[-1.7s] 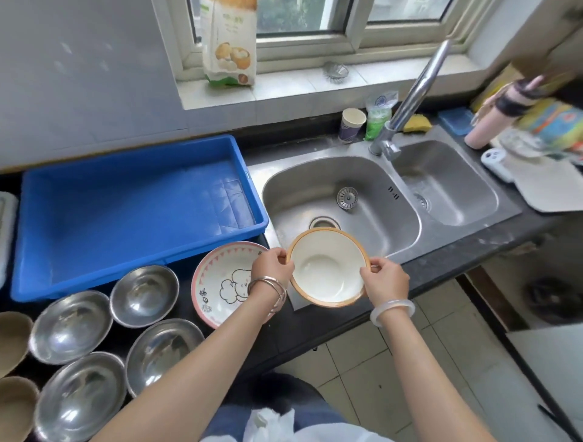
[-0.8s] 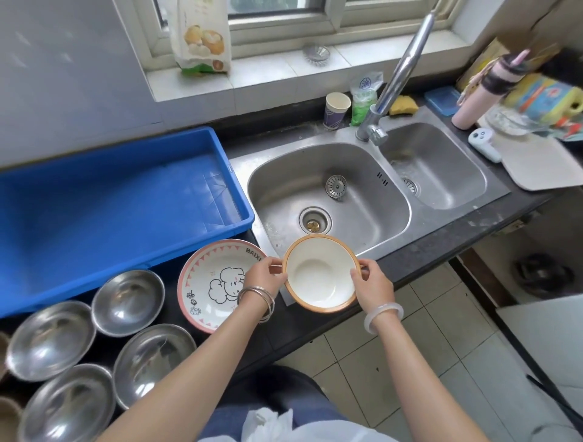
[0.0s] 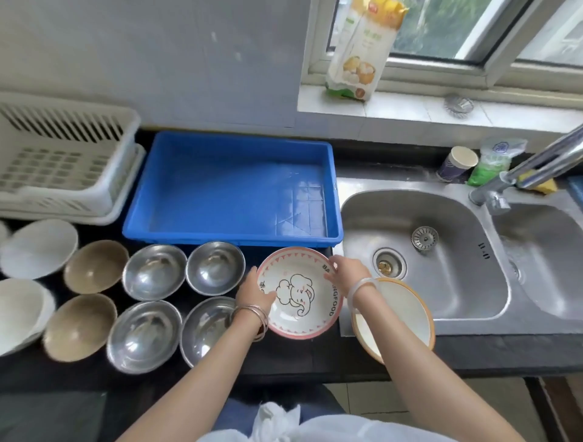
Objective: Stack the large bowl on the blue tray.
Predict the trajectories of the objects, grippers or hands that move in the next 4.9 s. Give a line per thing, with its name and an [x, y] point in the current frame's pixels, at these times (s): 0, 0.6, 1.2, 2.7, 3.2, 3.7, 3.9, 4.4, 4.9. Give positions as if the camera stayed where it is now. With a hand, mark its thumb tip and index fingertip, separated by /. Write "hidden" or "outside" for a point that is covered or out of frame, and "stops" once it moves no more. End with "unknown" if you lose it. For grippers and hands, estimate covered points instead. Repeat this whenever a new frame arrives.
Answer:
orange-rimmed large bowl: [396, 321] [396, 321] [396, 321] [396, 321] [396, 321] [396, 321] [387, 322] [377, 313] [280, 226]
pink-rimmed elephant bowl: [297, 293] [285, 261] [207, 180] [182, 161] [187, 175] stops
left hand: [272, 293]/[258, 271] [241, 246]/[240, 246] [176, 195]/[183, 186] [169, 184]/[172, 183] [176, 196]/[179, 188] [300, 245]/[303, 240] [358, 294]/[357, 282] [345, 298]/[350, 283] [240, 219]/[241, 217]
right hand: [325, 273]/[328, 269] [325, 245]/[318, 239] [253, 192]/[254, 184] [221, 179]/[224, 176] [229, 178]/[226, 180] [364, 256]/[357, 253] [421, 310]/[422, 294] [416, 324]/[415, 314] [313, 232]/[314, 223]

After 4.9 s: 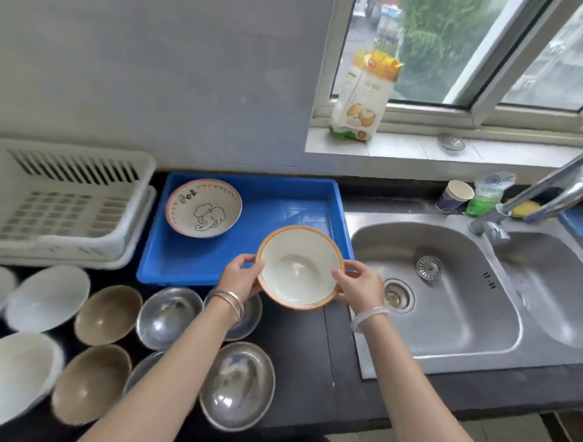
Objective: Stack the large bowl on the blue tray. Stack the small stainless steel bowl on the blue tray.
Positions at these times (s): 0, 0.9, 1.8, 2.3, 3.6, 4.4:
orange-rimmed large bowl: [300, 267] [205, 203] stops
small stainless steel bowl: [244, 315] [244, 315] [244, 315] [233, 310] [255, 330] [261, 287]
small stainless steel bowl: [237, 386] [237, 386] [237, 386] [237, 386] [254, 361] [265, 321]
left hand: [261, 261]/[261, 259] [174, 210]/[175, 208] [182, 245]/[181, 240] [215, 353]/[217, 339] [225, 333]/[225, 325] [231, 286]/[233, 280]
right hand: [333, 272]/[334, 264] [236, 200]/[232, 196] [245, 222]/[238, 223] [257, 303]/[256, 302] [279, 319]/[276, 319] [288, 283]/[282, 280]

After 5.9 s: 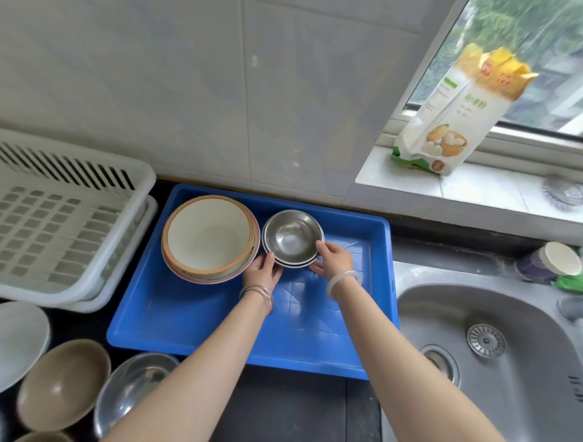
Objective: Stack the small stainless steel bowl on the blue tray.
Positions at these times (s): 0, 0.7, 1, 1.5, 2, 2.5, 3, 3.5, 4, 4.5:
small stainless steel bowl: [135, 390] [135, 390] [135, 390] [150, 399] [207, 412] [213, 423] hidden hidden hidden hidden
small stainless steel bowl: outside outside outside outside outside [195, 439] [207, 422] [243, 359] [301, 242] [297, 233]
left hand: [272, 253]/[277, 248] [237, 311]/[236, 299] [150, 436]/[154, 412] outside/[106, 429] outside [164, 417]/[167, 406] [172, 416]/[180, 416] [205, 348]/[203, 350] [270, 245]/[276, 241] [276, 243]/[271, 233]
right hand: [316, 244]/[317, 243] [300, 283]/[290, 286] [221, 393]/[209, 397] [190, 391]/[183, 385] [246, 403]/[238, 401] [255, 392]/[243, 399] [247, 402]/[242, 389] [287, 342]/[277, 341] [331, 243]/[323, 242] [324, 238]/[315, 234]

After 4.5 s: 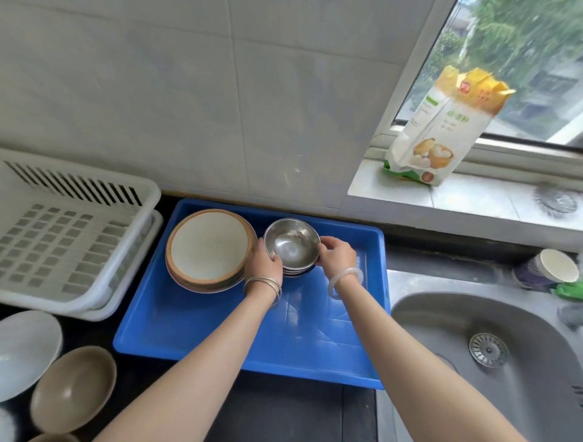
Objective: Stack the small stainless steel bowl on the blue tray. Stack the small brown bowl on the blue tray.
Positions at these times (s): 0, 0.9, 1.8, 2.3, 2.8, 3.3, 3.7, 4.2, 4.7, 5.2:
small brown bowl: [73, 388] [73, 388] [80, 392] outside hidden hidden hidden hidden hidden hidden
small brown bowl: outside outside outside [93, 436] [137, 432] [191, 361] [326, 315] [344, 283] [344, 256] [345, 252]
left hand: [272, 253]/[268, 244] [214, 320]/[222, 316] outside outside outside/[88, 435] [145, 389]/[147, 379] [298, 328]/[298, 315] [328, 296]/[323, 281] [331, 273]/[332, 261] [326, 282]/[321, 272]
right hand: [319, 248]/[311, 245] [294, 300]/[282, 302] [118, 392]/[119, 378] [158, 424]/[158, 406] [160, 417]/[165, 400] [225, 363]/[219, 349] [349, 338]/[343, 326] [353, 310]/[350, 301] [352, 279]/[354, 268] [357, 281]/[351, 282]

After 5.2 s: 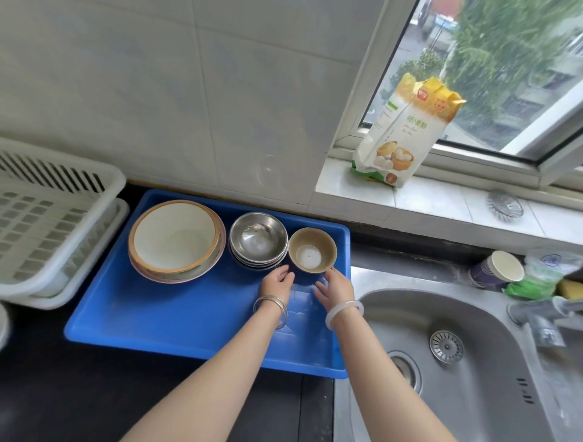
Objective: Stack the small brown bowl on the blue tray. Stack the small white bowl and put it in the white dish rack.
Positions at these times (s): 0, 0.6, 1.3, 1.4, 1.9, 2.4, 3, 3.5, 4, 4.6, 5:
left hand: [291, 275]/[289, 267] [55, 397]/[61, 376] outside outside outside outside outside outside outside outside outside
right hand: [322, 276]/[317, 277] [126, 343]/[106, 350] outside/[5, 341] outside outside outside outside outside outside/[11, 190] [1, 180]/[20, 187] outside

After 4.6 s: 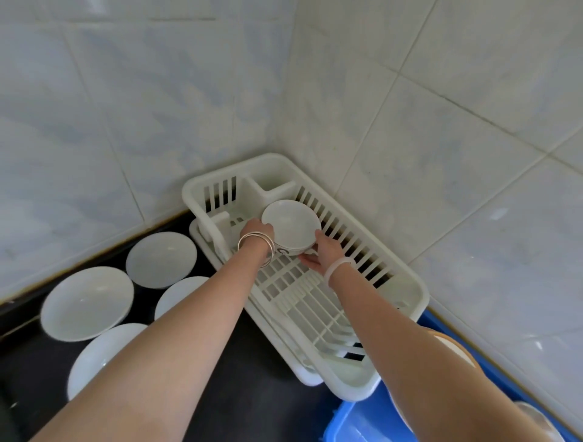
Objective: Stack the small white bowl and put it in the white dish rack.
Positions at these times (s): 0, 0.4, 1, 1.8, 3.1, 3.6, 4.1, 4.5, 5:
small white bowl: [179, 294] [179, 294] [179, 294] [136, 332] [214, 295] [346, 279] [350, 283] [351, 282] [339, 297]
small white bowl: [102, 357] [102, 357] [102, 357] [124, 374] [215, 340] [345, 311] [347, 313] [348, 312] [337, 320]
left hand: [266, 227]/[266, 228] [262, 227]/[265, 228] [113, 390]/[101, 358] [71, 395]/[87, 376] [178, 312]/[184, 286] [315, 284]/[316, 278] [325, 292]/[322, 287] [331, 292]/[325, 284] [285, 272]/[288, 262]
right hand: [313, 232]/[311, 237] [323, 229]/[317, 227] [222, 330]/[237, 316] [182, 332]/[170, 342] [259, 263]/[253, 273] [370, 246]/[362, 270] [362, 257]/[365, 270] [371, 267]/[371, 272] [338, 258]/[324, 260]

